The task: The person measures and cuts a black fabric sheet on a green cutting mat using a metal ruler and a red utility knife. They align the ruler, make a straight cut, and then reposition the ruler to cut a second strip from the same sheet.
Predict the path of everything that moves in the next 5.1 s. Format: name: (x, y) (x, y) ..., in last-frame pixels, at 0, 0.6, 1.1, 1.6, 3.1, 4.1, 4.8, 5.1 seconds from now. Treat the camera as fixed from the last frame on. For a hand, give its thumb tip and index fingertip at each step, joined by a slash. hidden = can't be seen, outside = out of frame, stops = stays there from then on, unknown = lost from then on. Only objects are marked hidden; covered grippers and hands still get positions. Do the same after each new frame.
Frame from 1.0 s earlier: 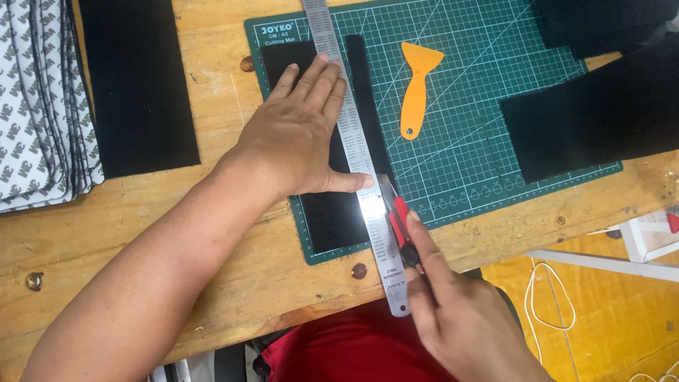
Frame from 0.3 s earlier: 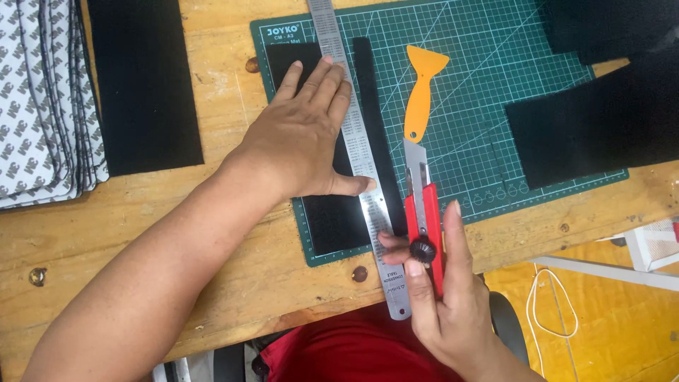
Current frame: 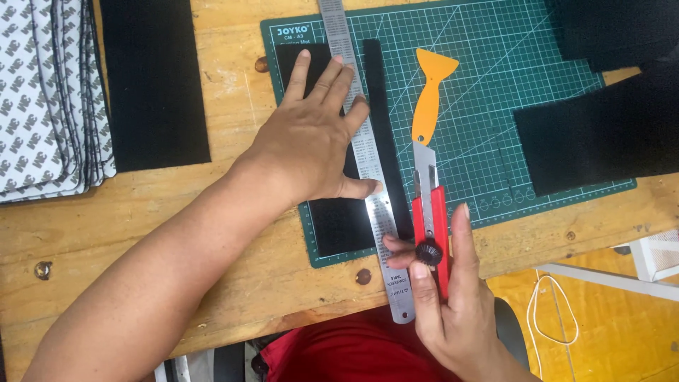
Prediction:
red utility knife: (430, 218) (428, 216) (430, 216) (433, 212) (406, 213) (404, 204) (402, 215) (400, 220)
left hand: (378, 195)/(363, 106) (378, 197)/(368, 111) (388, 220)/(365, 113) stops
right hand: (416, 271)/(460, 209) (415, 271)/(457, 206) (417, 271)/(459, 206) (420, 268)/(458, 203) (408, 263)/(419, 196) (408, 256)/(419, 188) (405, 271)/(414, 200) (404, 279)/(415, 211)

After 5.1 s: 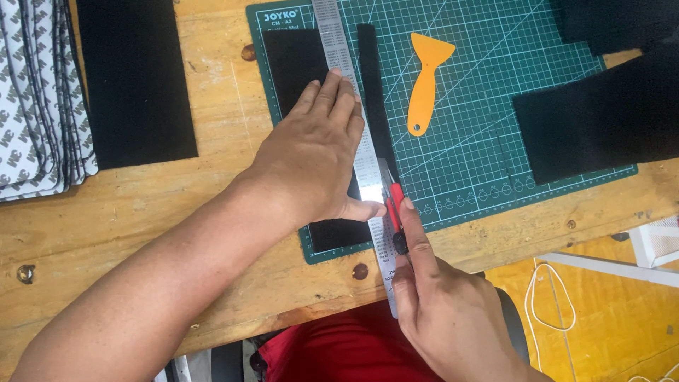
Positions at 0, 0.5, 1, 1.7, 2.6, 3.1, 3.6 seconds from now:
red utility knife: (396, 213) (399, 230) (404, 250) (411, 275) (472, 257) (445, 215) (403, 219)
right hand: (401, 273)/(411, 203) (405, 291)/(413, 224) (408, 317)/(418, 249) (411, 351)/(425, 274) (460, 316)/(499, 259) (435, 268)/(463, 209) (410, 270)/(418, 211)

